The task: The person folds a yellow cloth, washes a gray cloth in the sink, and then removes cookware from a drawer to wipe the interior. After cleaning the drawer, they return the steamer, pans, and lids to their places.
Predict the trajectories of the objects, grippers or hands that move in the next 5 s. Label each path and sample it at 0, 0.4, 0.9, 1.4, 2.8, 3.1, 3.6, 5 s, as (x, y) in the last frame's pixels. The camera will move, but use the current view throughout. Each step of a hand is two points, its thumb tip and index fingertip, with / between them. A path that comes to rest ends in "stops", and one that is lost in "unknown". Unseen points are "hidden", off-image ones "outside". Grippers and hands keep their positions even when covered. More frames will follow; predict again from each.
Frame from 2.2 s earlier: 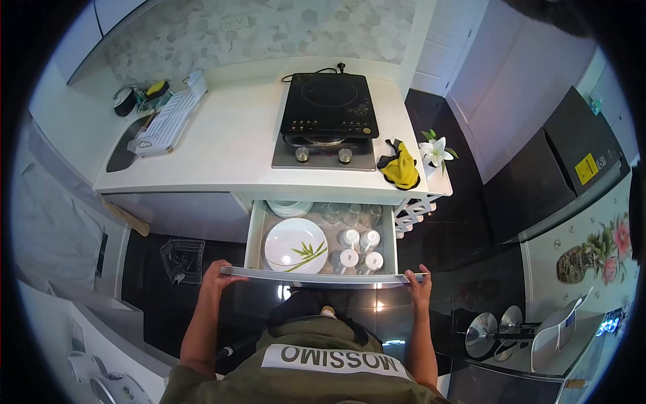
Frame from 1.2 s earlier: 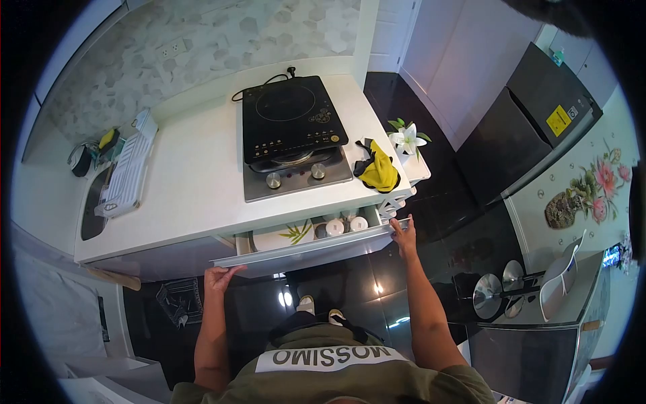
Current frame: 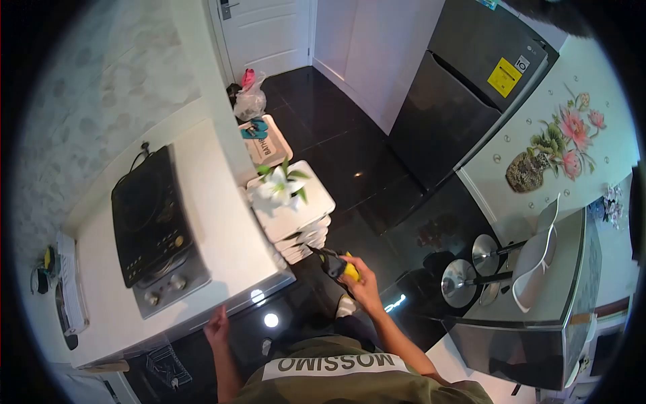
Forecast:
yellow and dark gray cloth: (341, 268) (369, 179) (429, 169) (392, 94) (304, 6) outside (288, 0) outside
left hand: (215, 320)/(216, 302) (318, 277)/(319, 275) (357, 118)/(355, 117) (351, 53)/(348, 54) (295, 2)/(295, 3) outside outside outside
right hand: (340, 277)/(339, 259) (371, 180)/(370, 169) (428, 161)/(427, 162) (393, 90)/(393, 92) outside outside outside outside

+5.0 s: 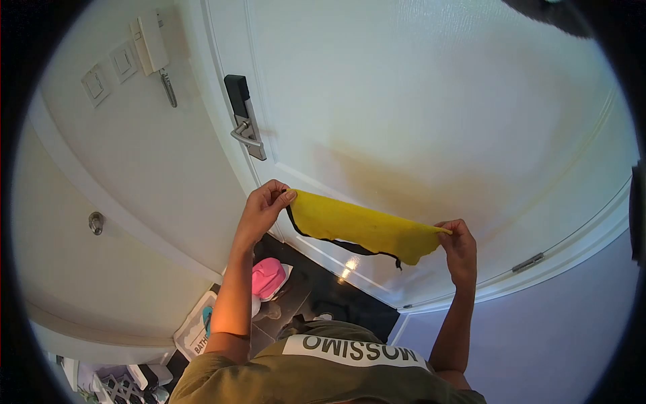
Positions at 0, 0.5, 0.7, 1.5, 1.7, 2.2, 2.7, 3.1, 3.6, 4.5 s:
yellow and dark gray cloth: (365, 229) (329, 244) (336, 229) (371, 235) (367, 242) (363, 258) (368, 251) (372, 252) (370, 256) (363, 245)
left hand: (293, 193)/(292, 194) (323, 220)/(324, 215) (330, 215)/(334, 215) (364, 239)/(366, 232) (356, 231)/(354, 226) (366, 237)/(363, 232) (364, 229)/(362, 225) (375, 237)/(372, 232) (372, 238)/(371, 232) (361, 223)/(358, 220)
right hand: (440, 232)/(444, 228) (363, 251)/(370, 241) (338, 256)/(351, 248) (388, 242)/(379, 241) (401, 239)/(399, 237) (386, 245)/(392, 242) (404, 232)/(401, 239) (387, 234)/(393, 235) (384, 230)/(389, 230) (404, 224)/(399, 231)

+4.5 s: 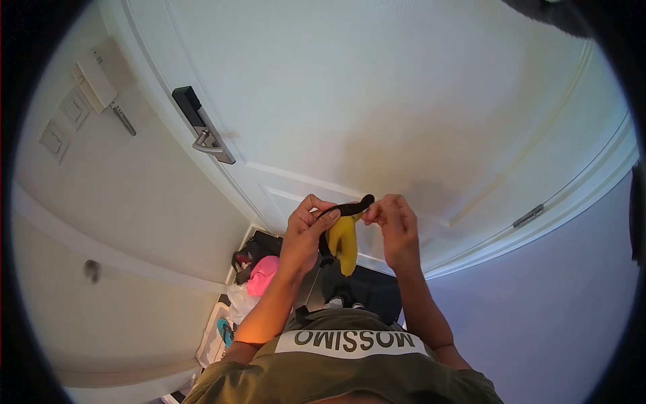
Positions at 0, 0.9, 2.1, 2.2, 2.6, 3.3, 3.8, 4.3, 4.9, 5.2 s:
yellow and dark gray cloth: (342, 234) (344, 246) (346, 243) (348, 244) (346, 243) (339, 230) (353, 235) (352, 236) (337, 240) (347, 247)
left hand: (335, 212)/(332, 208) (337, 221)/(332, 216) (335, 220)/(331, 217) (341, 224)/(338, 219) (339, 223)/(336, 217) (317, 211)/(320, 208) (327, 211)/(330, 208) (330, 212)/(334, 211) (314, 222)/(317, 218) (326, 227)/(330, 226)
right hand: (383, 202)/(380, 211) (365, 217)/(363, 213) (368, 221)/(368, 215) (364, 223)/(364, 217) (366, 219)/(368, 218) (405, 208)/(397, 219) (380, 211)/(393, 204) (380, 209)/(398, 204) (444, 217)/(450, 214) (430, 224)/(423, 228)

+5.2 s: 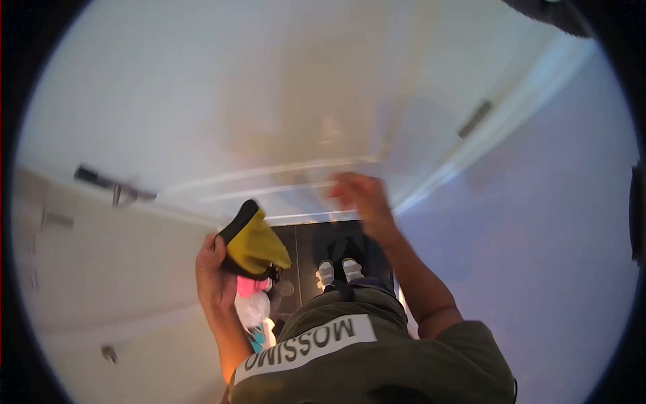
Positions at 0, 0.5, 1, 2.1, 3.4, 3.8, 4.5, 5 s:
yellow and dark gray cloth: (252, 245) (277, 248) (274, 253) (313, 244) (316, 258) (310, 254) (236, 241) (232, 250)
left hand: (219, 238)/(228, 231) (218, 226)/(224, 209) (221, 217)/(234, 200) (281, 223)/(281, 222) (297, 232)/(293, 233) (288, 230)/(285, 228) (232, 229)/(233, 227) (214, 234)/(221, 231)
right hand: (335, 181)/(332, 186) (241, 242)/(246, 212) (260, 229)/(247, 215) (368, 376)/(370, 371) (387, 350)/(388, 344) (383, 355)/(386, 348) (383, 301)/(383, 303) (411, 285)/(408, 289)

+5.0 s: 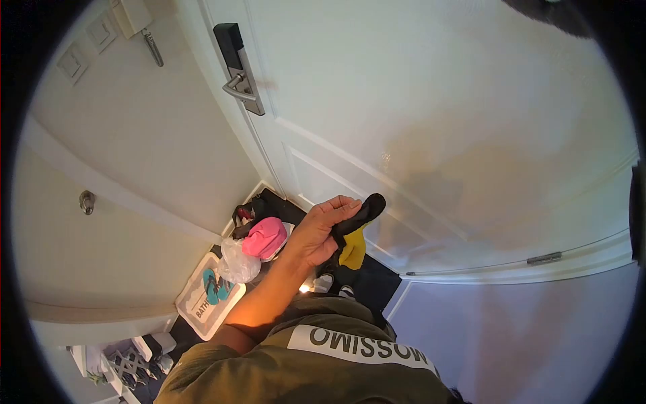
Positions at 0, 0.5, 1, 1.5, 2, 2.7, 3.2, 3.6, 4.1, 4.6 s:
yellow and dark gray cloth: (355, 227) (371, 225) (387, 246) (383, 235) (384, 240) (382, 240) (377, 243) (378, 230) (380, 218) (391, 241)
left hand: (353, 202)/(357, 204) (373, 202)/(377, 205) (384, 198)/(392, 207) (385, 185)/(397, 195) (386, 185)/(403, 199) (384, 188)/(400, 200) (382, 185)/(397, 197) (381, 181)/(392, 193) (375, 184)/(376, 186) (402, 217)/(400, 193)
right hand: (409, 345)/(404, 346) (416, 316)/(415, 319) (462, 221)/(455, 223) (407, 210)/(410, 213) (417, 220)/(422, 209) (407, 217)/(414, 217) (397, 223)/(405, 221) (447, 192)/(433, 210) (417, 199)/(410, 205) (426, 185)/(416, 198)

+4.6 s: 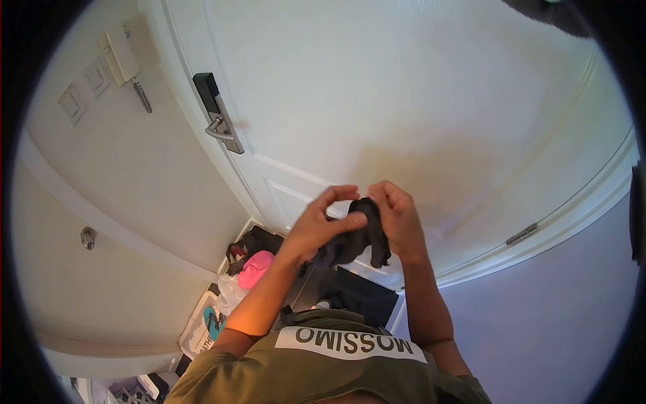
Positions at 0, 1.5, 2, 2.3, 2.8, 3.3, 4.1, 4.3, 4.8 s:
left hand: (357, 216)/(355, 198) (352, 211)/(360, 212) (353, 215)/(360, 215) (357, 218)/(363, 218) (356, 209)/(363, 210) (359, 204)/(366, 206) (366, 205)/(371, 205) (361, 202)/(367, 204) (363, 207)/(370, 208)
right hand: (374, 187)/(369, 200) (368, 202)/(373, 202) (371, 208)/(373, 201) (383, 202)/(384, 202) (383, 213)/(383, 207) (386, 209)/(385, 202) (388, 208)/(390, 202) (389, 206)/(390, 201) (387, 212)/(390, 208)

